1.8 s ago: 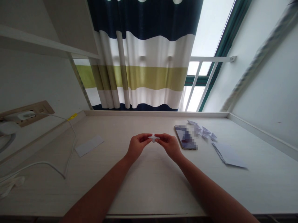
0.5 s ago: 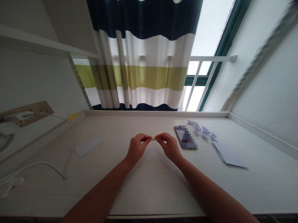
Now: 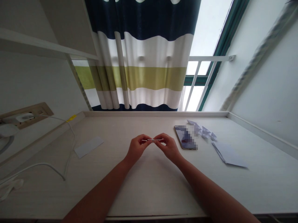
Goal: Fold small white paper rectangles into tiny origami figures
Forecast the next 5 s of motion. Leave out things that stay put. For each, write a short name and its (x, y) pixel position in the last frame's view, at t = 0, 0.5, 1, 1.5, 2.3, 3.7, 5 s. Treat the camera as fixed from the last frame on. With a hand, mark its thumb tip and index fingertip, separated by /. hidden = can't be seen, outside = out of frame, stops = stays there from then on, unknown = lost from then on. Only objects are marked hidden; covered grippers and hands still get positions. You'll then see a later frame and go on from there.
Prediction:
right hand: (154, 141)/(154, 141) (155, 140)/(155, 141) (156, 138)/(156, 139) (156, 139)/(154, 134) (153, 141)/(152, 137) (153, 143)/(152, 142) (153, 141)/(154, 142)

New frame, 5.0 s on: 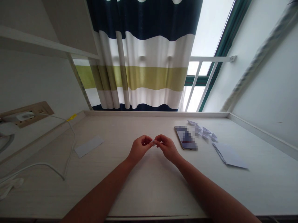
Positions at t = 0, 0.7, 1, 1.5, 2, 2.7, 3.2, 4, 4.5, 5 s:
left hand: (155, 143)/(152, 143) (155, 145)/(152, 147) (156, 146)/(153, 148) (155, 143)/(154, 141) (154, 141)/(154, 143) (149, 136)/(149, 136) (147, 135)/(146, 135) (148, 135)/(146, 136) (152, 139)/(153, 138) (153, 140)/(154, 140)
right hand: (154, 141)/(155, 142) (153, 142)/(153, 142) (154, 142)/(154, 144) (155, 141)/(154, 141) (154, 141)/(154, 141) (156, 139)/(158, 139) (158, 137)/(160, 137) (158, 135)/(161, 137) (156, 138)/(158, 135) (154, 141)/(154, 139)

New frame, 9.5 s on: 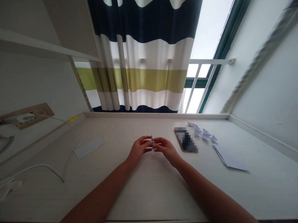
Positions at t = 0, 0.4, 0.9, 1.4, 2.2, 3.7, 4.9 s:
left hand: (152, 141)/(152, 138) (153, 142)/(153, 138) (153, 142)/(151, 141) (154, 144)/(152, 143) (154, 146)/(150, 145) (152, 148)/(150, 145) (152, 146)/(148, 147)
right hand: (152, 144)/(152, 142) (154, 145)/(152, 143) (154, 146)/(153, 144) (155, 146)/(153, 145) (153, 149)/(152, 148) stops

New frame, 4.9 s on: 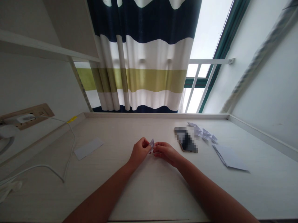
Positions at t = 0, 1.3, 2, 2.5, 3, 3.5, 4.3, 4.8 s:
small white origami paper boat: (152, 146) (154, 144) (154, 144) (154, 144) (154, 143) (153, 143) (156, 140) (181, 134)
left hand: (152, 146)/(148, 147) (154, 143)/(151, 144) (153, 143)/(152, 143) (152, 143)/(151, 144) (152, 143)/(151, 143) (152, 142)/(150, 143) (154, 140)/(153, 140) (180, 134)/(177, 135)
right hand: (153, 148)/(153, 148) (156, 144)/(154, 142) (156, 144)/(155, 142) (156, 144)/(155, 142) (157, 143)/(157, 141) (156, 143)/(157, 141) (158, 139)/(159, 138) (182, 134)/(183, 134)

